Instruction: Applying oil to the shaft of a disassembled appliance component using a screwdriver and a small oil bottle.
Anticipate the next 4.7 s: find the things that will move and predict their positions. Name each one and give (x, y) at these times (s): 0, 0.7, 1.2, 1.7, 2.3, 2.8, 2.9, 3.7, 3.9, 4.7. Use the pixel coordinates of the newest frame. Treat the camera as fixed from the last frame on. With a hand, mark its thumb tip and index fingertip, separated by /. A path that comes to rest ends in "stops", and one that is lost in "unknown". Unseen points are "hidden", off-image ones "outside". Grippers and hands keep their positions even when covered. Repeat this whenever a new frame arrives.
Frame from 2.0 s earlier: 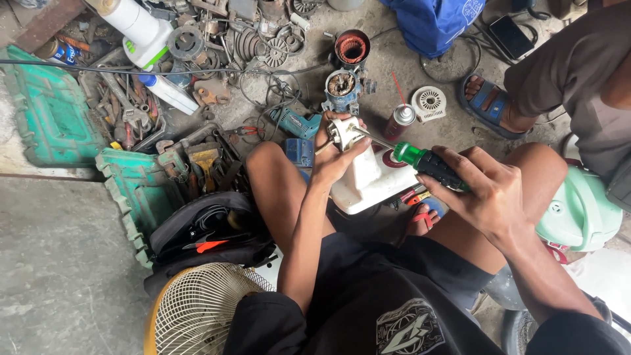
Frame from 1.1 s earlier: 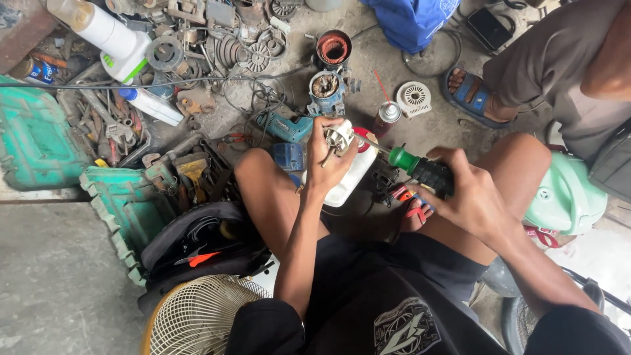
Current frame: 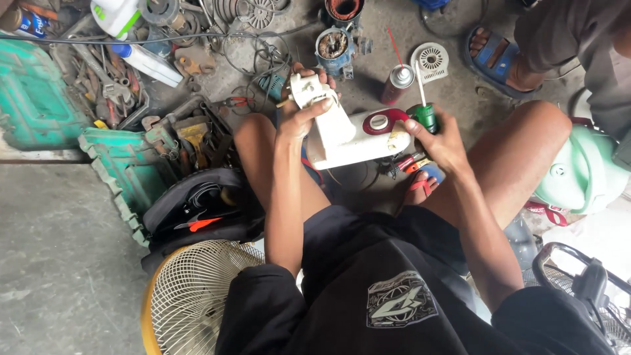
white fan base with red dial: (348, 133) (354, 131) (354, 99) (337, 97) (329, 103) (328, 104) (332, 105) (328, 104) (334, 107) (333, 107)
green-handled screwdriver: (425, 113) (419, 125) (421, 124) (412, 139) (418, 153) (417, 152) (412, 150) (415, 152) (412, 150) (408, 149)
left hand: (326, 107)/(310, 74) (345, 84)/(342, 58) (332, 133)/(325, 115) (345, 114)/(321, 98) (336, 119)/(317, 105) (333, 119)/(312, 104) (339, 123)/(317, 108) (334, 118)/(316, 106) (343, 120)/(321, 106) (360, 127)/(325, 107)
right hand: (407, 125)/(414, 119) (419, 133)/(412, 137) (409, 130)/(411, 133) (396, 135)/(395, 156) (399, 151)/(403, 173) (398, 149)/(404, 171) (393, 149)/(399, 170) (397, 151)/(404, 171) (392, 149)/(400, 170) (390, 149)/(395, 168)

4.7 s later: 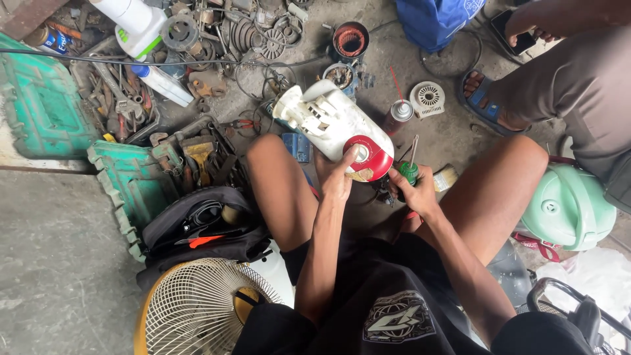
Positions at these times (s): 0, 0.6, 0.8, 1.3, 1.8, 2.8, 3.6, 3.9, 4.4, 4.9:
white fan base with red dial: (337, 126) (343, 124) (336, 122) (330, 124) (329, 122) (327, 122) (325, 127) (332, 133) (349, 143) (359, 144)
green-handled screwdriver: (408, 171) (415, 168) (411, 174) (405, 176) (405, 175) (422, 154) (436, 173) (430, 179) (412, 174) (412, 174)
left hand: (363, 147)/(329, 126) (348, 137)/(325, 122) (342, 136)/(321, 122) (337, 138)/(316, 123) (335, 135)/(317, 125) (339, 132)/(312, 120) (330, 134)/(309, 122) (335, 139)/(319, 124) (351, 150)/(341, 135) (350, 148)/(321, 112)
right hand: (390, 169)/(395, 188) (399, 166)/(400, 191) (396, 171)/(402, 195) (390, 175)/(397, 197) (387, 177)/(397, 198) (407, 159)/(408, 139) (432, 169)/(444, 168) (430, 175)/(439, 175) (398, 142)/(399, 141) (373, 137)/(371, 133)

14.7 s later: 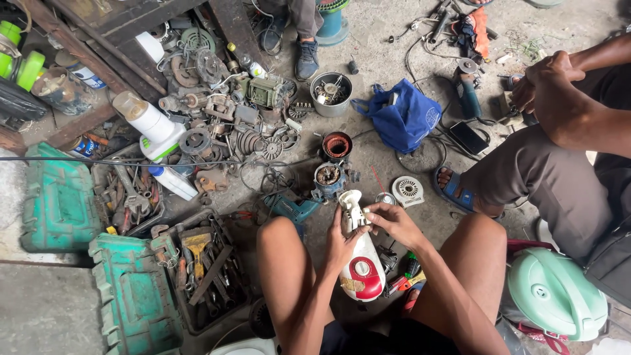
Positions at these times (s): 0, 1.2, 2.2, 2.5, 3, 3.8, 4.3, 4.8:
right hand: (369, 216)/(365, 212) (366, 220)/(362, 213) (359, 225)/(358, 212) (365, 200)/(365, 215) (364, 215)/(360, 205) (366, 215)/(362, 214) (365, 224)/(361, 210) (363, 212)/(360, 208)

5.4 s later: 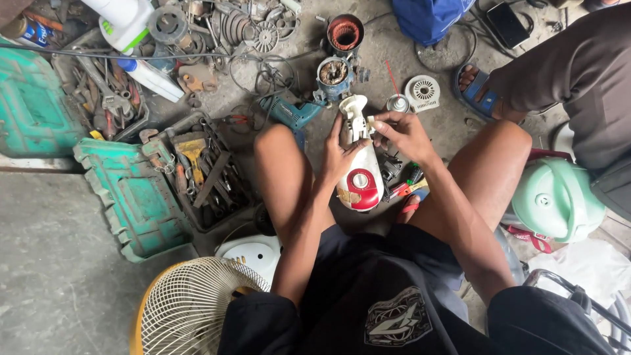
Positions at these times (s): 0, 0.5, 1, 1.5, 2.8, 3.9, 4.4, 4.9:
left hand: (373, 142)/(345, 110) (371, 139)/(344, 107) (374, 142)/(347, 108) (382, 148)/(355, 111) (366, 132)/(351, 125) (362, 132)/(348, 126) (363, 135)/(346, 127) (364, 137)/(347, 129)
right hand: (378, 125)/(373, 122) (377, 127)/(375, 113) (374, 138)/(372, 119) (385, 122)/(380, 122) (376, 125)/(376, 119) (372, 132)/(371, 113) stops

